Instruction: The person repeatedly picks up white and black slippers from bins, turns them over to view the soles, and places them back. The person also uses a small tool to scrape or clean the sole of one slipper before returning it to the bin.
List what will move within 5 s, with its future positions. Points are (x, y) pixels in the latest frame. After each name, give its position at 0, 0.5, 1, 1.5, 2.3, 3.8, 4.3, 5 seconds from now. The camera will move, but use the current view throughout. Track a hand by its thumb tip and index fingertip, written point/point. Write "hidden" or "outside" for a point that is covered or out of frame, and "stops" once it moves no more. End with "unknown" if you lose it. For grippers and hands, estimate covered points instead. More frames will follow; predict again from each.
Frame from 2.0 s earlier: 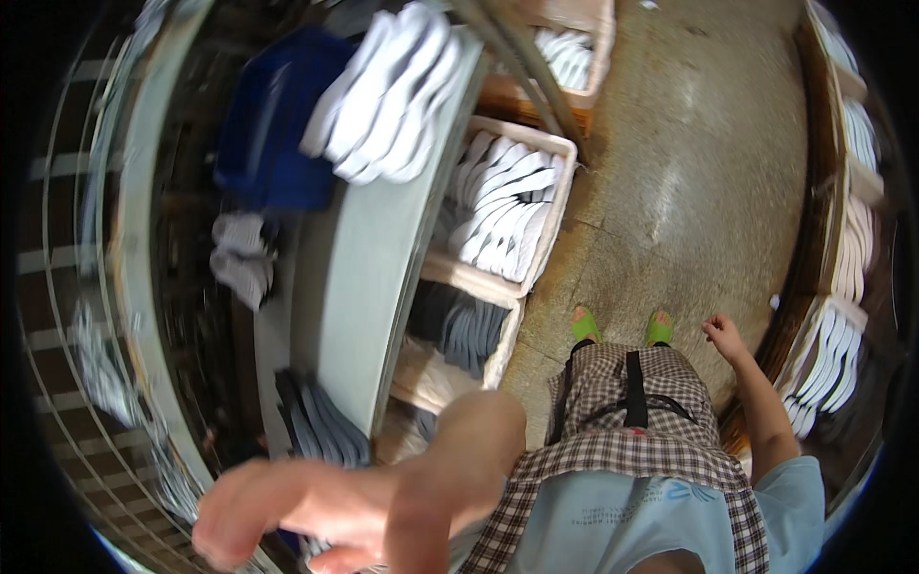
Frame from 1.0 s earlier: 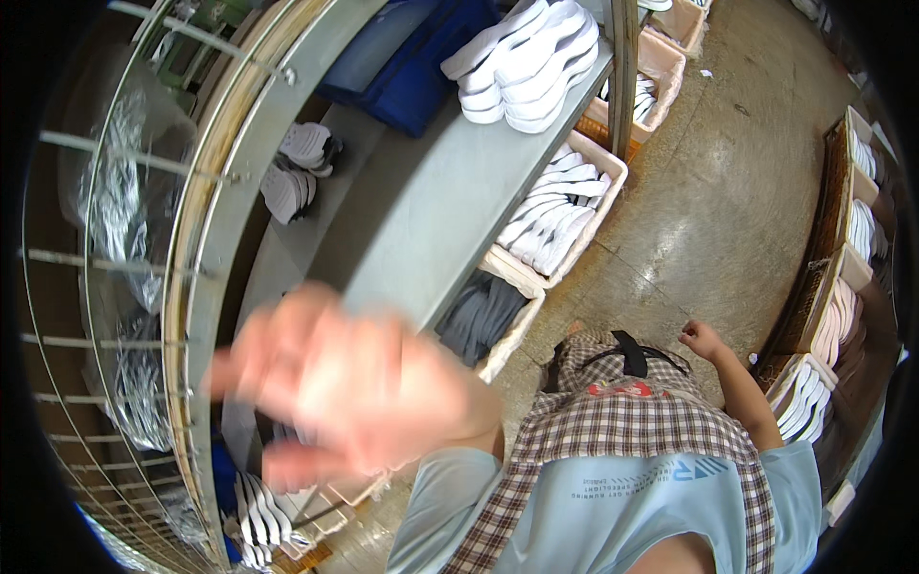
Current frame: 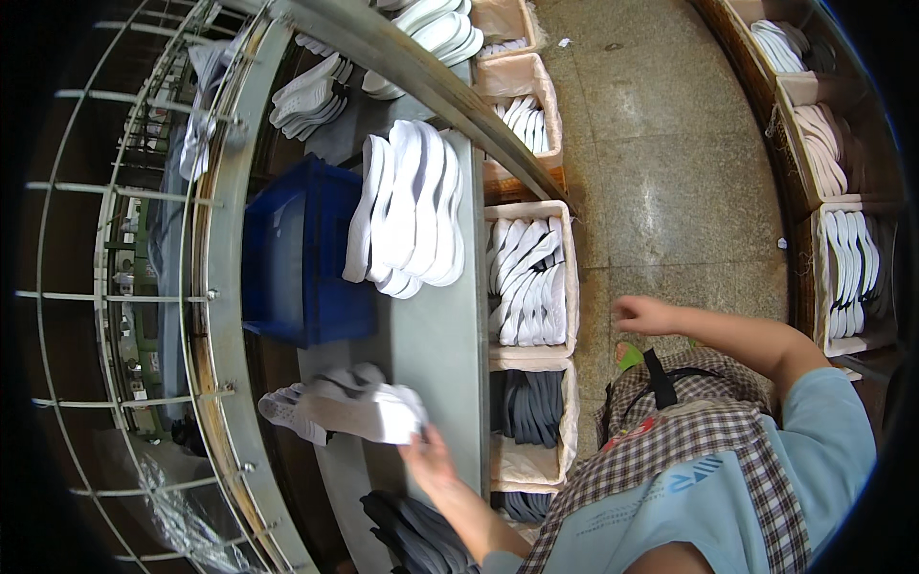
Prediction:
stack of white soles with black tread patches: (365, 408) (576, 372) (682, 307) (688, 320) (695, 318) (699, 263) (745, 318) (773, 285)
left hand: (408, 436)/(402, 426) (611, 443)/(560, 416) (640, 300)/(631, 285) (660, 307)/(678, 300) (666, 303)/(684, 295) (659, 319)/(623, 279) (711, 314)/(700, 270) (683, 388)/(721, 334)
right hand: (616, 329)/(615, 313) (603, 357)/(558, 337) (697, 273)/(665, 295) (704, 274)/(681, 306) (709, 268)/(683, 298) (765, 334)/(747, 237) (784, 265)/(773, 265) (819, 235)/(766, 225)

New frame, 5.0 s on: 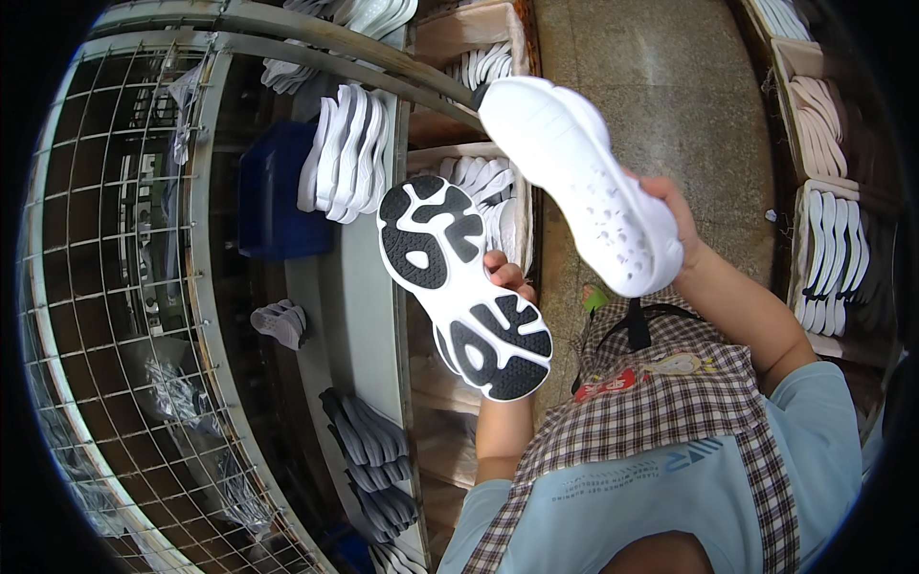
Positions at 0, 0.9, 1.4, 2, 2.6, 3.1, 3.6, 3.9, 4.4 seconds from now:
stack of white soles with black tread patches: (553, 222) (514, 238) (389, 318) (348, 282) stops
stack of white soles with black tread patches: (280, 323) (280, 323) (280, 323) (280, 323) (281, 326) (365, 387) (460, 262) (520, 238) (567, 248)
left hand: (448, 293)/(487, 257) (438, 280)/(455, 233) (351, 314)/(360, 284) (301, 340)/(313, 341) (310, 337)/(306, 335) (417, 429)/(421, 409) (510, 357)/(454, 311) (484, 224)/(488, 203) (532, 217)/(564, 217)
right hand: (643, 180)/(582, 169) (600, 203)/(551, 195) (493, 245)/(483, 240) (533, 260)/(534, 265) (535, 278)/(538, 282) (478, 327)/(476, 315) (495, 261)/(482, 228) (567, 198)/(533, 207) (606, 192)/(586, 224)

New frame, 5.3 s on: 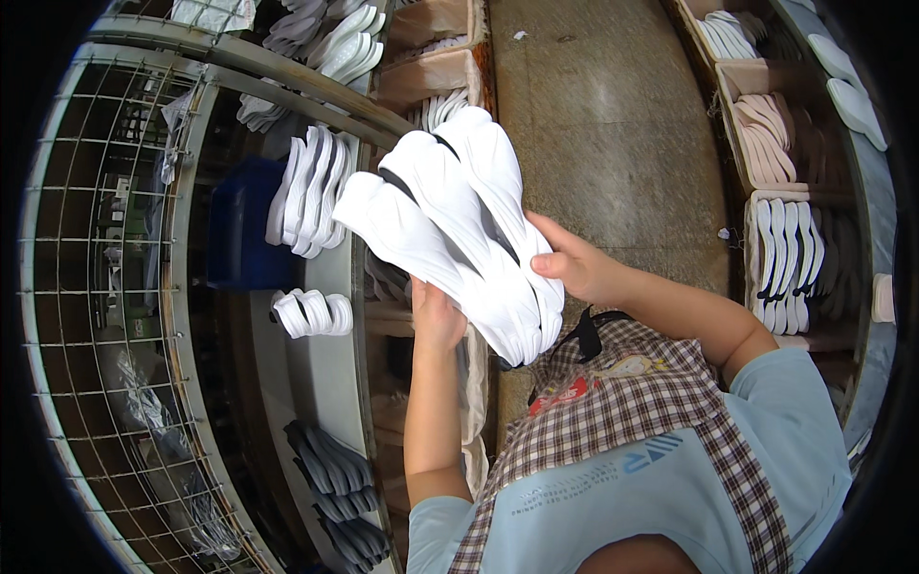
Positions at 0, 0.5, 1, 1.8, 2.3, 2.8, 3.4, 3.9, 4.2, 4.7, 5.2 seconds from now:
stack of white soles with black tread patches: (459, 230) (439, 229) (461, 267) (475, 265) (497, 243) (482, 252) (360, 403) (338, 376) (307, 362) stops
left hand: (439, 260)/(430, 229) (436, 263)/(430, 237) (402, 237)/(414, 188) (430, 253)/(449, 226) (406, 283)/(431, 241) (407, 288)/(425, 252) (325, 410)/(330, 391) (296, 377)/(313, 360) (242, 371)/(236, 361) (384, 51)/(396, 70) (263, 97)/(256, 108)
right hand: (529, 258)/(507, 219) (527, 285)/(502, 216) (527, 269)/(502, 237) (545, 269)/(510, 236) (590, 217)/(528, 225) (564, 233)/(508, 228) (421, 344)/(415, 343) (441, 304)/(445, 310) (446, 279)/(448, 283) (536, 114)/(539, 120) (540, 62)/(537, 64)

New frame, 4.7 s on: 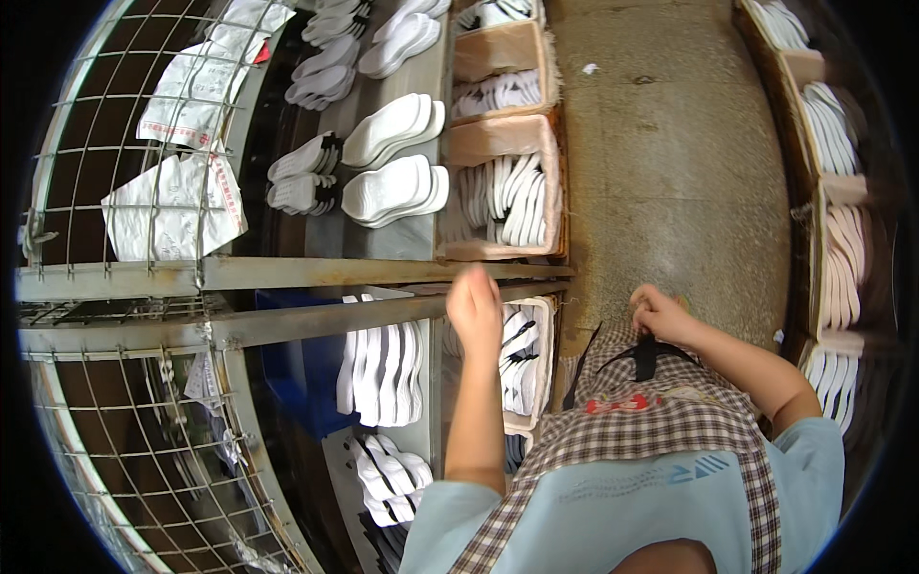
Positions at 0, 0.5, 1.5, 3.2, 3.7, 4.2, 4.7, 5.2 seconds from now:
stack of white soles with solid black bottoms: (300, 194) (300, 194) (304, 149) (599, 11) outside outside outside outside
left hand: (472, 268)/(487, 292) (297, 190)/(291, 202) (316, 186)/(321, 177) outside/(623, 7) outside/(561, 5) outside outside outside
right hand: (633, 314)/(634, 316) (647, 215)/(643, 213) (594, 112)/(589, 113) outside/(609, 18) outside outside outside outside

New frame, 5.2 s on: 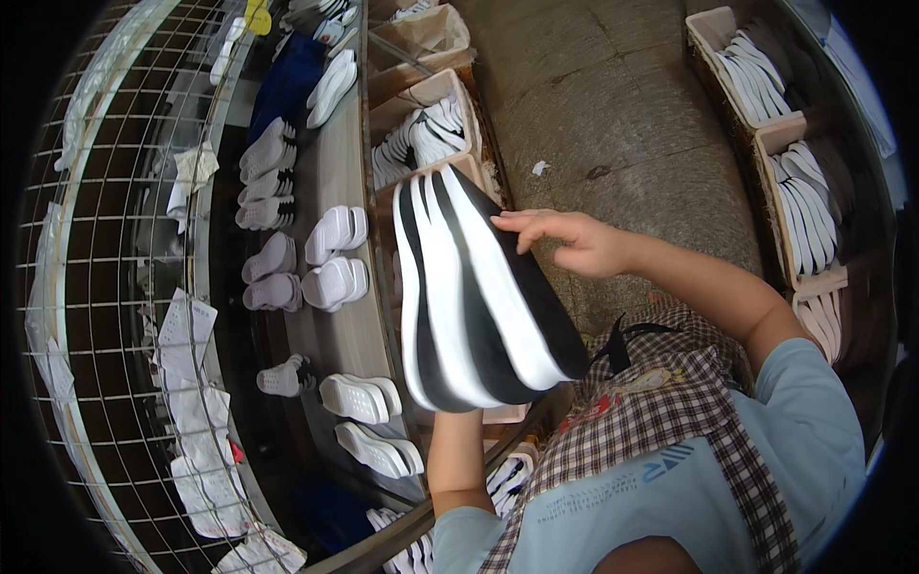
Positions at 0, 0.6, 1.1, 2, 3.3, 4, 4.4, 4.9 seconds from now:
stack of white soles with solid black bottoms: (477, 290) (476, 286) (496, 276) (518, 284) (494, 340) (505, 335) (478, 345) (431, 360)
left hand: (448, 286)/(462, 261) (467, 281)/(491, 260) (454, 300)/(493, 273) (464, 294)/(483, 281) (398, 487)/(383, 491) (499, 351)/(508, 342) (485, 377)/(506, 367) (425, 371)/(399, 368)
right hand: (556, 258)/(522, 250) (540, 298)/(513, 236) (575, 265)/(533, 235) (585, 253)/(539, 235) (511, 322)/(504, 299) (532, 332)/(531, 299) (499, 357)/(506, 326) (458, 381)/(448, 371)

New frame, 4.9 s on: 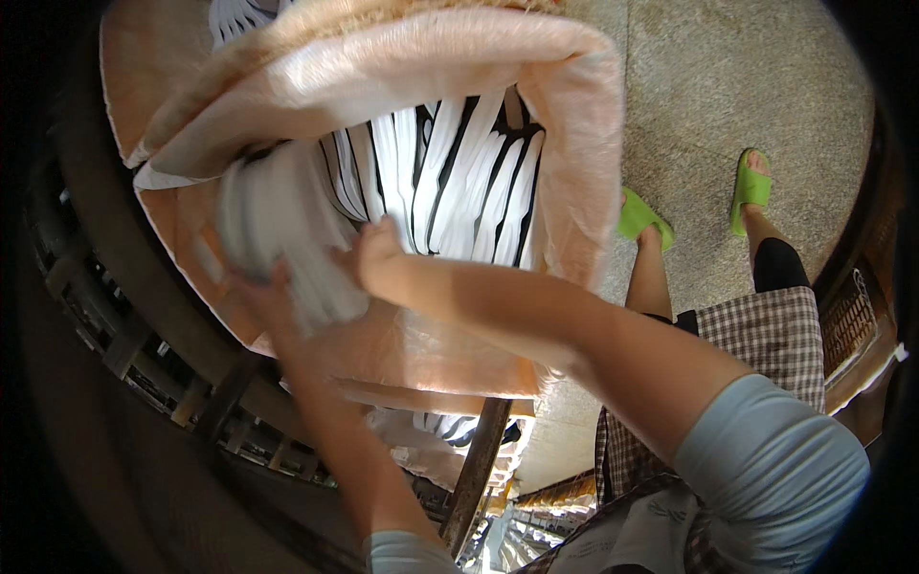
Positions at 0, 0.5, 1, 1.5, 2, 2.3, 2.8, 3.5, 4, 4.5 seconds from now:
stack of white soles with solid black bottoms: (292, 237) (320, 214) (269, 270) hidden hidden hidden hidden hidden hidden hidden
stack of white soles with solid black bottoms: (85, 414) (85, 414) (85, 414) (85, 414) (99, 368) (85, 431) hidden hidden hidden hidden
left hand: (287, 259)/(236, 260) (343, 231)/(303, 228) (607, 406)/(553, 364) (95, 504)/(95, 477) (105, 370)/(106, 356) (97, 443)/(89, 420) unknown
right hand: (360, 279)/(336, 252) (428, 395)/(418, 379) (679, 433)/(670, 421) (747, 464)/(743, 445) (739, 462)/(740, 439) (751, 527)/(757, 502) unknown

